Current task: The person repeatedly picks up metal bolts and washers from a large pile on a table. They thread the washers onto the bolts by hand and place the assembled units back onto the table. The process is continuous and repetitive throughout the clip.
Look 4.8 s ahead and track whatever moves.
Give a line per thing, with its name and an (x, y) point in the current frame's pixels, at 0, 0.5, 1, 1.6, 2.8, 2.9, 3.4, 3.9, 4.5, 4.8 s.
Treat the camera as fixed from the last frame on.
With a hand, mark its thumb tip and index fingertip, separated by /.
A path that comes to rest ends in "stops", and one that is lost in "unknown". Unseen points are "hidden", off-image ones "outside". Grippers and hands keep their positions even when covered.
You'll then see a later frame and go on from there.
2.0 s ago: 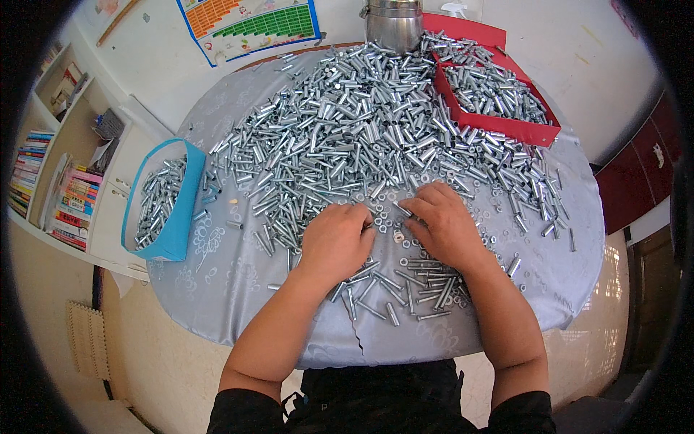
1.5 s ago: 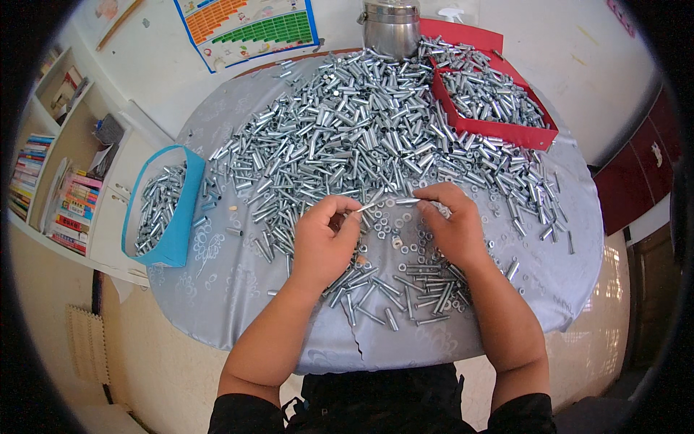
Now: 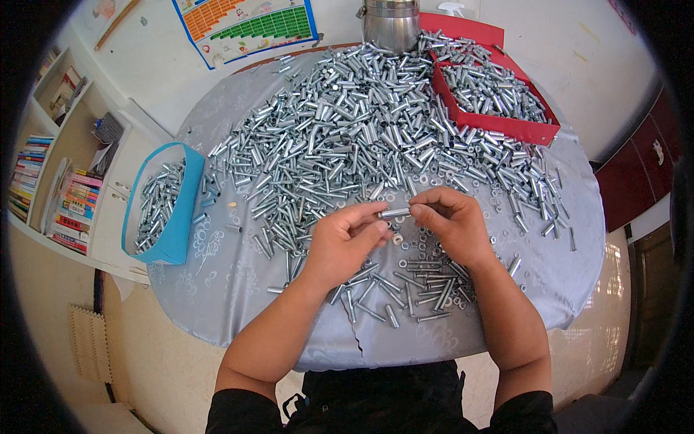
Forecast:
silver threaded bolt: (388, 214) (383, 211) (384, 213) (384, 213) (362, 193) (363, 193) (368, 197) (386, 210) stops
silver metal sleeve: (396, 213) (386, 210) (387, 212) (387, 213) (366, 191) (367, 190) (372, 194) (389, 209) stops
small flat washer: hidden hidden (412, 209) (405, 210) (380, 184) (381, 184) (384, 189) (403, 206) stops
small spring washer: hidden hidden hidden hidden hidden hidden (407, 219) (413, 201) (409, 206) (408, 209)
left hand: (381, 223)/(385, 209) (374, 217)/(378, 206) (375, 220)/(379, 208) (375, 219)/(379, 207) (356, 202)/(358, 190) (356, 202)/(358, 189) (361, 206)/(364, 192) (376, 220)/(380, 206) stops
right hand: (414, 212)/(412, 205) (417, 212)/(418, 205) (417, 211)/(418, 205) (410, 217)/(412, 212) (413, 222)/(399, 206) (408, 226)/(395, 208) (418, 225)/(415, 218) (419, 206)/(421, 201) (414, 214)/(414, 208) (413, 214)/(411, 205)

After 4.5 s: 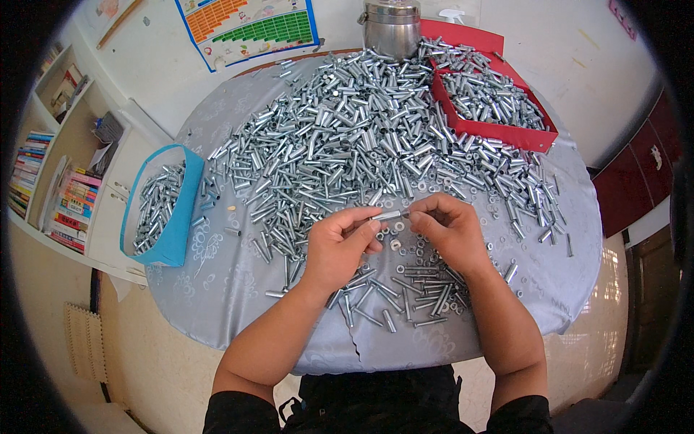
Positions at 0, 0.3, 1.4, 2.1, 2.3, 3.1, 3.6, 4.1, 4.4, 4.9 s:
small flat washer: (400, 214) (403, 215) (395, 205) (401, 212) (404, 216) (409, 226) (406, 216) (409, 221) stops
small hex nut: hidden hidden (406, 205) (405, 211) (408, 215) (415, 226) (412, 215) (415, 220) stops

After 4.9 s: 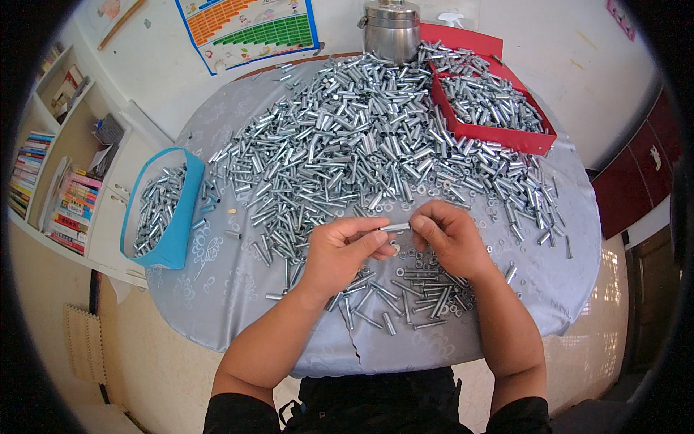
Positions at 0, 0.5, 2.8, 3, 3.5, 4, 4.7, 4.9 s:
left hand: (380, 234)/(387, 221) (380, 233)/(386, 218) (376, 233)/(383, 219) (376, 233)/(383, 219) (380, 233)/(384, 221) (361, 221)/(363, 206) (351, 213)/(353, 202) (349, 216)/(351, 206)
right hand: (415, 220)/(415, 231) (415, 221)/(413, 225) (414, 221)/(411, 229) (412, 222)/(410, 226) (412, 230)/(410, 229) (424, 221)/(418, 224) (454, 185)/(443, 189) (451, 187)/(441, 191)

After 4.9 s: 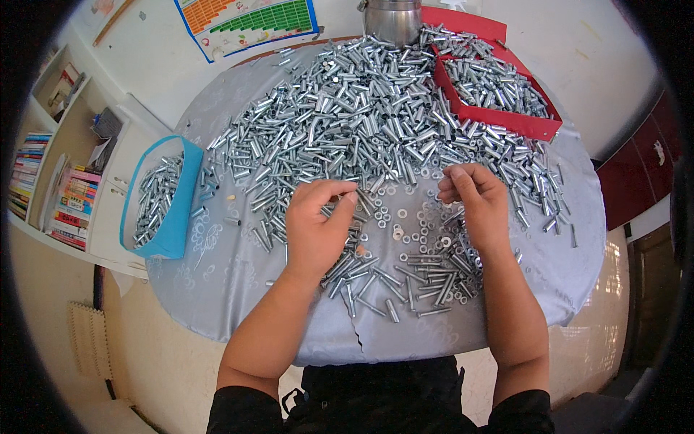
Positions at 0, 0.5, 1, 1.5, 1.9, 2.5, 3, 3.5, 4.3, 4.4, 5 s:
silver threaded bolt: hidden hidden (343, 207) (371, 198) (383, 203) (383, 201) (384, 203) (377, 195) (384, 204) (389, 206) (391, 201)
silver metal sleeve: hidden hidden (411, 173) (411, 173) (414, 180) (407, 193) (386, 203) (376, 195) (387, 202) (392, 205) (393, 200)
small flat washer: hidden hidden hidden hidden hidden hidden (402, 213) (404, 214) (405, 200) (408, 203) (406, 197)
left hand: (350, 200)/(353, 189) (341, 217)/(341, 207) (350, 210)/(342, 203) (362, 197)/(364, 195) (368, 204)/(374, 199) (369, 206)/(376, 197) (375, 211)/(379, 195) (367, 205)/(371, 191) (376, 211)/(381, 198) stops
right hand: (456, 170)/(445, 174) (462, 167)/(452, 170) (450, 174)/(444, 176) (418, 204)/(415, 186) (423, 201)/(423, 179) (419, 198)/(416, 186) (414, 209)/(413, 200) (411, 213)/(409, 206) (414, 203)/(411, 198) (414, 202)/(411, 197) (438, 215)/(435, 210)

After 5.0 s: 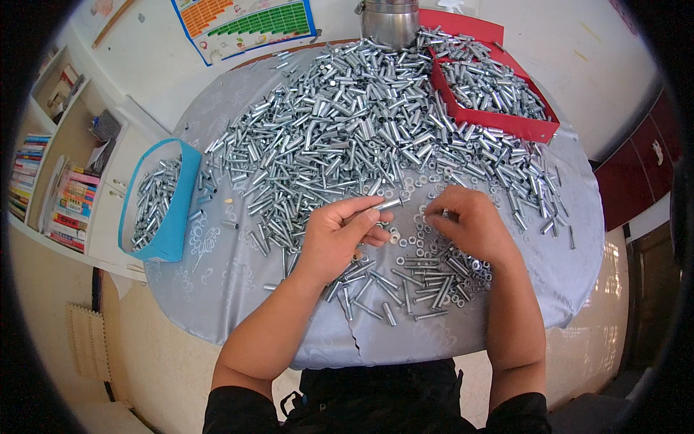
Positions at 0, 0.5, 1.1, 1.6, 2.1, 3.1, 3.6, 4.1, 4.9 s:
small spring washer: hidden hidden hidden hidden (420, 209) (412, 209) (404, 205) (406, 208) (410, 213)
small hex nut: hidden hidden hidden hidden hidden hidden (411, 236) (414, 206) (415, 211)
right hand: (434, 219)/(432, 214) (442, 246)/(437, 237) (436, 244)/(437, 240) (433, 242)/(438, 239) (426, 209)/(428, 208) (416, 226)/(417, 218) (419, 237)/(418, 227) (416, 214)/(417, 199) (415, 203)/(414, 212)

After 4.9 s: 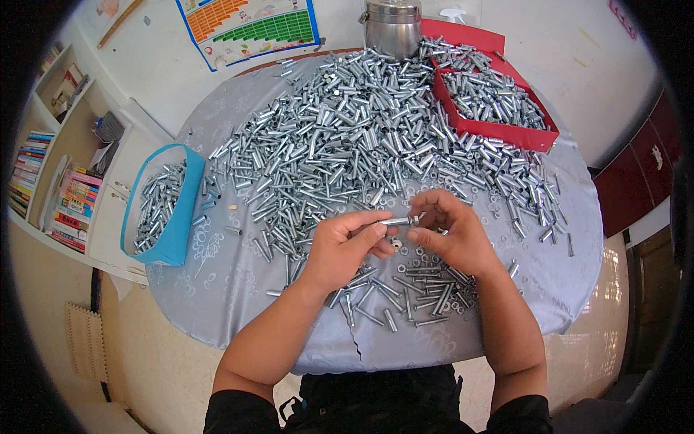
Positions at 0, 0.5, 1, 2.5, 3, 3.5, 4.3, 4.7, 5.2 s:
silver metal sleeve: hidden hidden hidden hidden hidden hidden hidden (463, 228) (443, 214)
right hand: (416, 212)/(416, 221) (417, 228)/(419, 223) (416, 227)/(418, 223) (414, 222)/(409, 221) (446, 197)/(436, 200) (456, 182)/(443, 187) (468, 174)/(458, 183) (472, 235)/(467, 221) (448, 228)/(444, 210)

